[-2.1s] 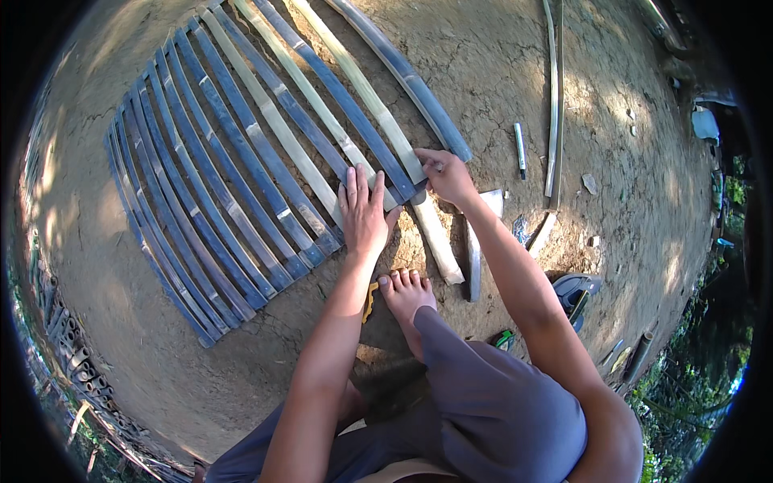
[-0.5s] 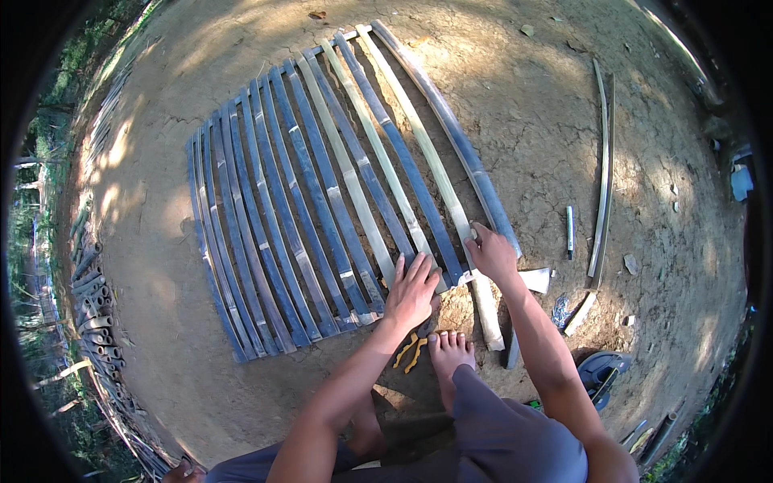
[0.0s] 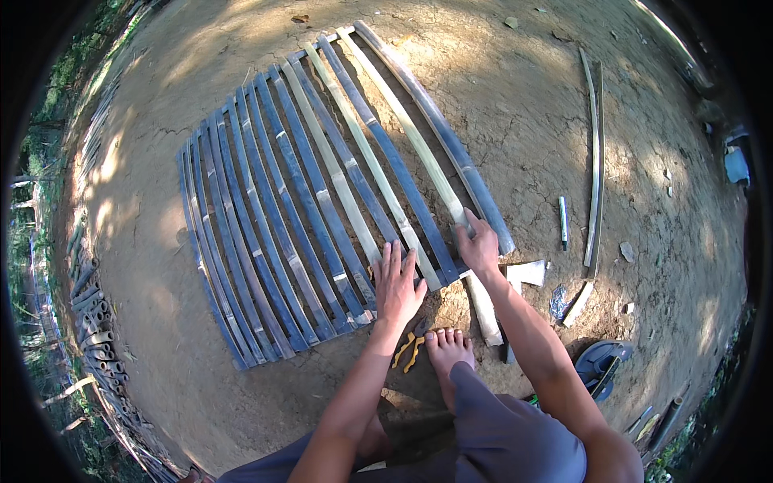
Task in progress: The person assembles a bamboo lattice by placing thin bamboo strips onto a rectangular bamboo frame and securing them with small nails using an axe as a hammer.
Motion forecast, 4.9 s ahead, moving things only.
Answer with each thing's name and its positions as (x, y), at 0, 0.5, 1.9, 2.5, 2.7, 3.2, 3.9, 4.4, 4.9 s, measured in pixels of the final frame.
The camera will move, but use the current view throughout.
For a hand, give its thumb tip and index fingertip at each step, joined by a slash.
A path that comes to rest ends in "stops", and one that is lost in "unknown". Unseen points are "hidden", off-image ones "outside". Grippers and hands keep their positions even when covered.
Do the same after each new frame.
pale bamboo strip: (406, 124) (403, 127) (401, 130) (403, 131) (402, 134) (414, 153) (419, 164) stops
right hand: (460, 227)/(467, 210) (454, 229)/(461, 212) (449, 222)/(457, 213) (448, 224)/(454, 215) (448, 224)/(454, 214) (449, 224)/(452, 216) (521, 252)/(527, 242) (559, 298)/(563, 294) (570, 300)/(571, 297)

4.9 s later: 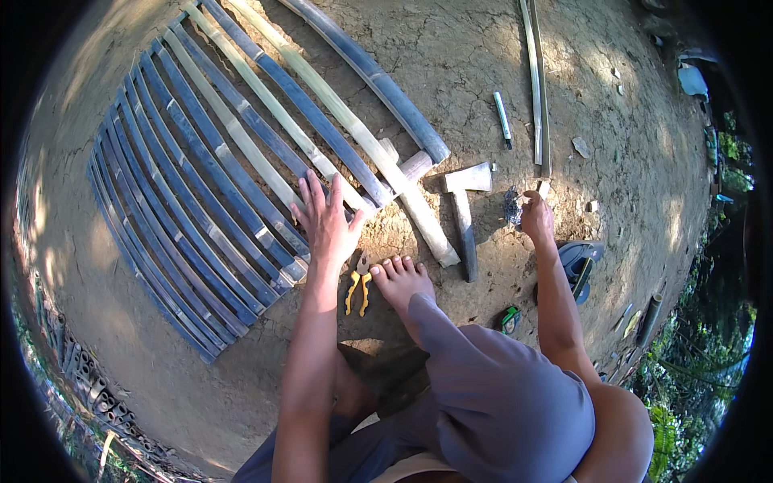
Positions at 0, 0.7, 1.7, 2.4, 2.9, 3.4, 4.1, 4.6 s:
small axe: (463, 211) (463, 211) (460, 209) (431, 197) (424, 192) (439, 188) (433, 193) (443, 177)
left hand: (358, 212)/(333, 175) (394, 192)/(389, 168) (397, 180)/(397, 176) (390, 184)/(393, 179) (396, 183)/(396, 179) (393, 176)/(397, 179) (379, 113)/(363, 91) (374, 112)/(359, 93)
right hand: (524, 201)/(525, 198) (404, 181)/(406, 174) (458, 211)/(473, 196) (434, 219)/(447, 191) (433, 215)/(445, 192) (441, 208)/(452, 182) (440, 219)/(449, 197) (444, 202)/(456, 170)

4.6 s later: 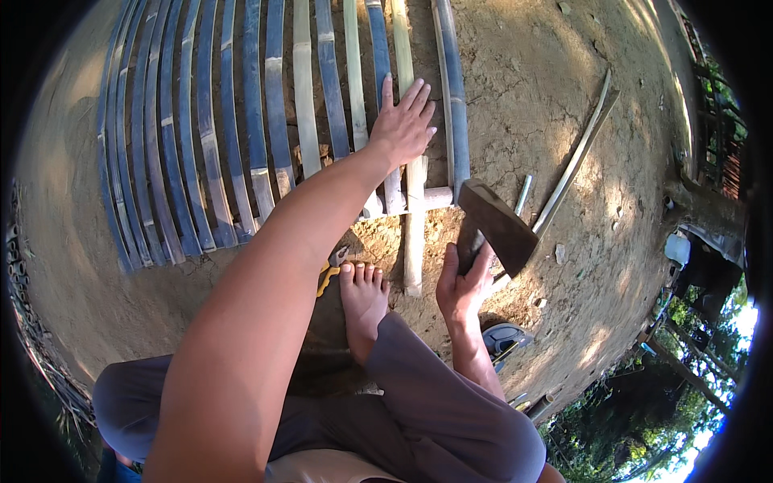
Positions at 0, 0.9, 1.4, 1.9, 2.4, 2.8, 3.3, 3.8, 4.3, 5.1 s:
small axe: (481, 235) (475, 258) (477, 253) (477, 253) (477, 253) (477, 253) (477, 253) (471, 257) (472, 257) (458, 233)
right hand: (453, 248)/(480, 229) (459, 257)/(459, 259) (447, 215)/(449, 216) (427, 212)/(428, 203) (422, 203)/(421, 197) (420, 202)/(421, 195) (420, 201)/(421, 199) (464, 251)/(481, 250) (450, 262)/(464, 254) (436, 241)/(450, 234)

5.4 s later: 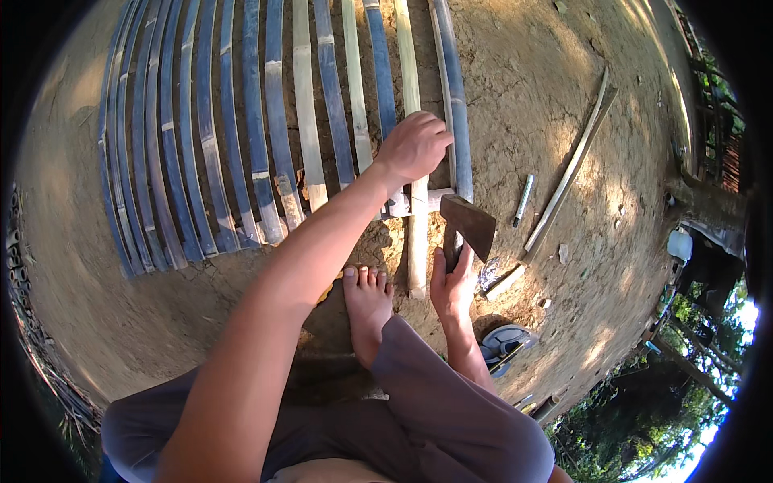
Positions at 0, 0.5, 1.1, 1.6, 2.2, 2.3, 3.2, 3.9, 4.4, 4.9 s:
small axe: (459, 239) (463, 240) (483, 232) (480, 258) (484, 251) (484, 251) (484, 251) (484, 251) (482, 250) (477, 255)
left hand: (444, 149)/(442, 146) (439, 143)/(422, 149) (442, 145)/(423, 150) (431, 136)/(437, 135) (430, 139)/(435, 141) (430, 138)/(434, 140) (412, 187)/(428, 182) (415, 193)/(425, 191) (417, 200)/(420, 198) (415, 203)/(421, 201)
right hand: (441, 252)/(461, 237) (442, 252)/(460, 241) (458, 243)/(487, 223) (476, 255)/(474, 262) (468, 207)/(481, 195) (467, 201)/(479, 188) (432, 208)/(434, 206) (425, 205)/(430, 203) (469, 236)/(487, 239) (453, 259)/(466, 248)

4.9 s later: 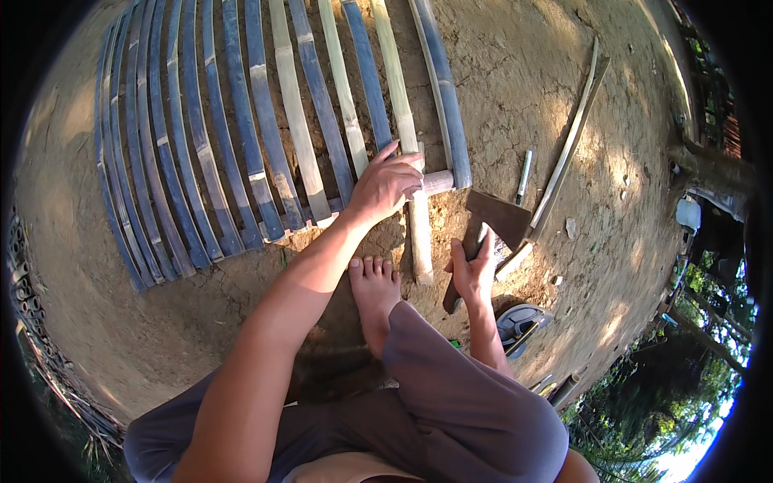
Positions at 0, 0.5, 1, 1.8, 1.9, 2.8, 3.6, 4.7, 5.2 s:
small axe: (479, 235) (459, 223) (461, 221) (467, 237) (467, 237) (467, 237) (467, 237) (465, 217) (460, 216)
yellow-handled pliers: hidden hidden hidden (331, 270) (357, 259) (412, 213) (419, 210) stops
left hand: (411, 189)/(417, 186) (410, 188)/(415, 189) (411, 187)/(418, 188) (341, 292)/(318, 266) (363, 288)/(338, 258) (427, 245)/(403, 218) (430, 240)/(404, 219) (437, 240)/(408, 227) (438, 239)/(408, 228)
right hand: (455, 242)/(468, 230) (436, 226)/(449, 219) (439, 223)/(454, 210) (465, 248)/(475, 239) (440, 256)/(444, 241) (422, 231)/(425, 210) (457, 252)/(477, 247) (449, 247)/(466, 227) (447, 245)/(466, 224)

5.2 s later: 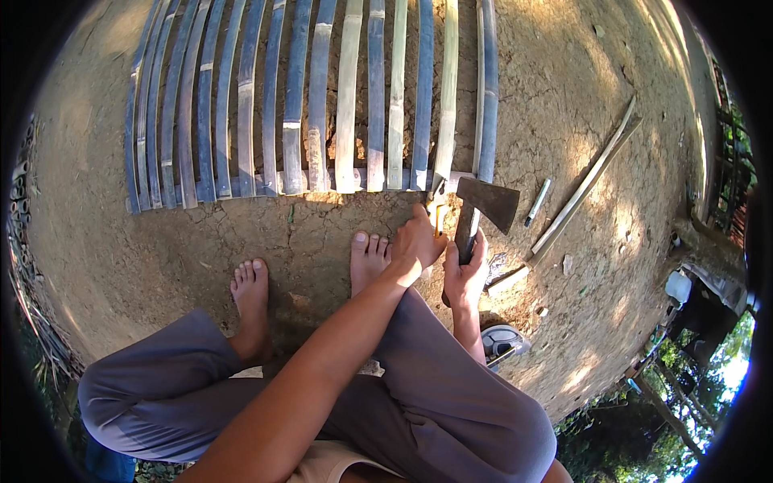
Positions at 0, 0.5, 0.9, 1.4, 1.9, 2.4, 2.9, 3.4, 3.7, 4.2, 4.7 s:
small axe: (472, 220) (480, 213) (489, 199) (523, 223) (490, 232) (491, 225) (482, 233) (467, 224) (452, 228) (486, 240) (499, 265)
yellow-handled pliers: (436, 205) (437, 204) (436, 204) (436, 202) (438, 203) (437, 204) (370, 221) hidden hidden hidden hidden
left hand: (445, 237)/(419, 220) (444, 237)/(417, 217) (444, 237)/(418, 219) (443, 236)/(417, 216) (446, 236)/(420, 216) (443, 227)/(422, 222) (370, 225)/(366, 233) (422, 142)/(417, 125) (464, 126)/(457, 114) (463, 123)/(459, 110) (463, 126)/(463, 110)
right hand: (454, 244)/(476, 228) (462, 236)/(487, 217) (472, 227)/(496, 205) (485, 236)/(514, 219) (474, 236)/(493, 224) (468, 242)/(493, 226) (459, 241)/(482, 229) (450, 243)/(474, 226) (439, 252)/(460, 232) (452, 247)/(479, 233) (466, 244)/(475, 239)

